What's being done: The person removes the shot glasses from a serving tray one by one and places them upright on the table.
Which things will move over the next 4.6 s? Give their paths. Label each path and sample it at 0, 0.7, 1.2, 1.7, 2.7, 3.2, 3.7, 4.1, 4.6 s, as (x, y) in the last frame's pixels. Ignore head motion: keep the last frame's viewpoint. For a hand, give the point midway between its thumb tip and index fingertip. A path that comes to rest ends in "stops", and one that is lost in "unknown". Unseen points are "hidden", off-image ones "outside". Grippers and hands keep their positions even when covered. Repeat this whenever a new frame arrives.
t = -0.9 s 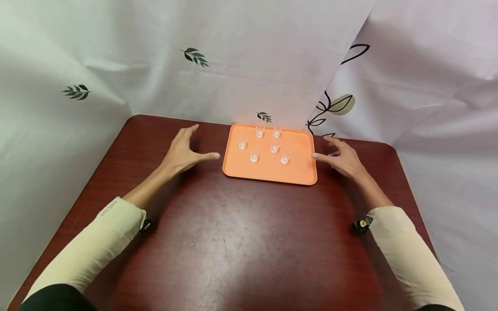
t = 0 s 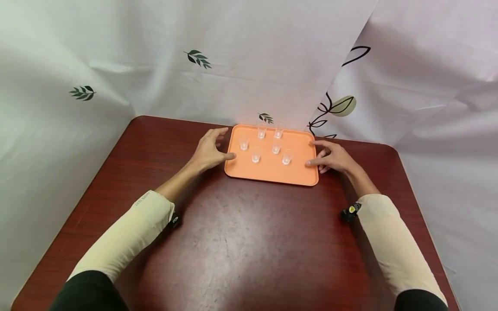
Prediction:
clear shot glass: (244, 144) (244, 144) (244, 144) (245, 143) (212, 130) (188, 128) (174, 127) stops
left hand: (227, 141) (237, 139) (243, 140) (244, 140) (209, 124) (185, 124) (169, 121) (167, 121) (164, 124)

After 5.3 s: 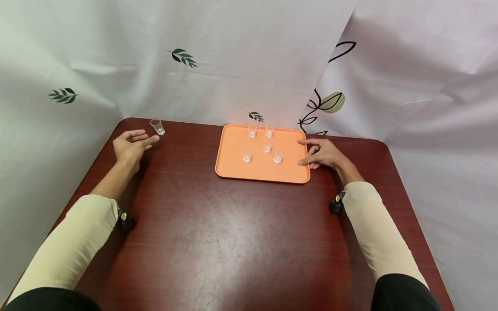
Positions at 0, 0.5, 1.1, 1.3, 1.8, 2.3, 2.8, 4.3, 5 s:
clear shot glass: (247, 155) (247, 155) (247, 155) (247, 155) (247, 155) (247, 155) (247, 155) (192, 134) (174, 130)
left hand: (145, 133) (157, 142) (194, 143) (206, 143) (228, 146) (240, 150) (246, 152) (188, 128) (169, 124)

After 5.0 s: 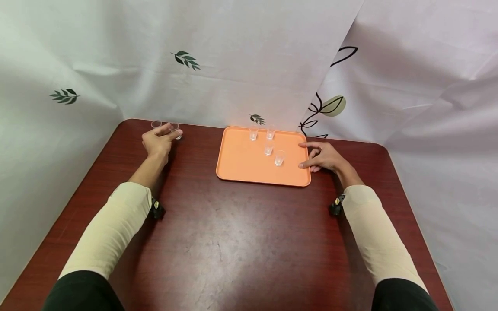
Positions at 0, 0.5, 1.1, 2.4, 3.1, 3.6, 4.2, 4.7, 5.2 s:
clear shot glass: (279, 159) (279, 159) (279, 159) (279, 159) (279, 159) (279, 159) (279, 159) (277, 159) (262, 155)
left hand: (170, 125) (165, 125) (163, 131) (209, 142) (246, 155) (267, 159) (278, 157) (276, 158) (260, 154)

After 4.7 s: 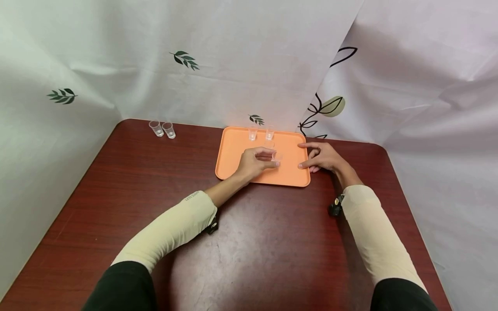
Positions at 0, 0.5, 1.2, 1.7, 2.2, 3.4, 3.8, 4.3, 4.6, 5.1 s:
clear shot glass: (276, 159) (261, 155) (212, 135) (189, 134) (184, 132) stops
left hand: (275, 158) (259, 155) (207, 131) (183, 129) (179, 129) (187, 134) (206, 136) (235, 141) (247, 144) (260, 145)

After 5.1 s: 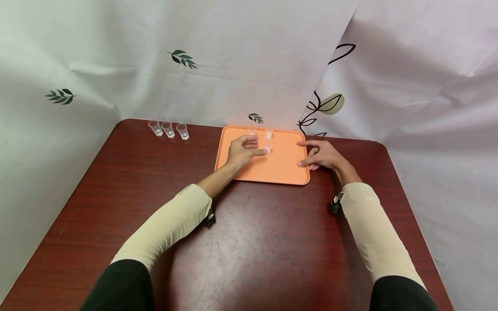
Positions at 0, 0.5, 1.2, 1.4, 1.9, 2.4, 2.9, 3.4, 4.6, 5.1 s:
clear shot glass: (268, 148) (268, 148) (266, 145) (263, 146) (241, 147) (216, 145) (193, 143) (172, 145) (149, 140) (147, 139)
left hand: (259, 143) (266, 144) (266, 144) (262, 144) (239, 144) (213, 141) (188, 138) (165, 140) (143, 134) (140, 137)

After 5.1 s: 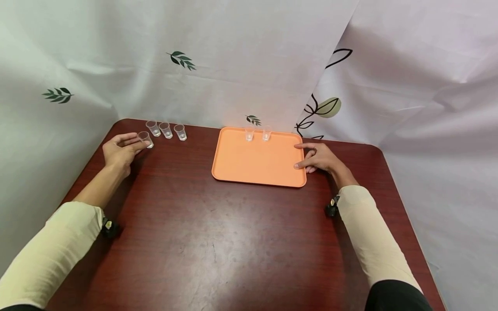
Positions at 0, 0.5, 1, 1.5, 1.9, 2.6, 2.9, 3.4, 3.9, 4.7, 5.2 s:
left hand: (137, 137) (136, 142) (157, 147) (184, 147) (203, 144) (222, 137) (230, 137) (240, 135) (246, 131) (247, 129) (242, 129)

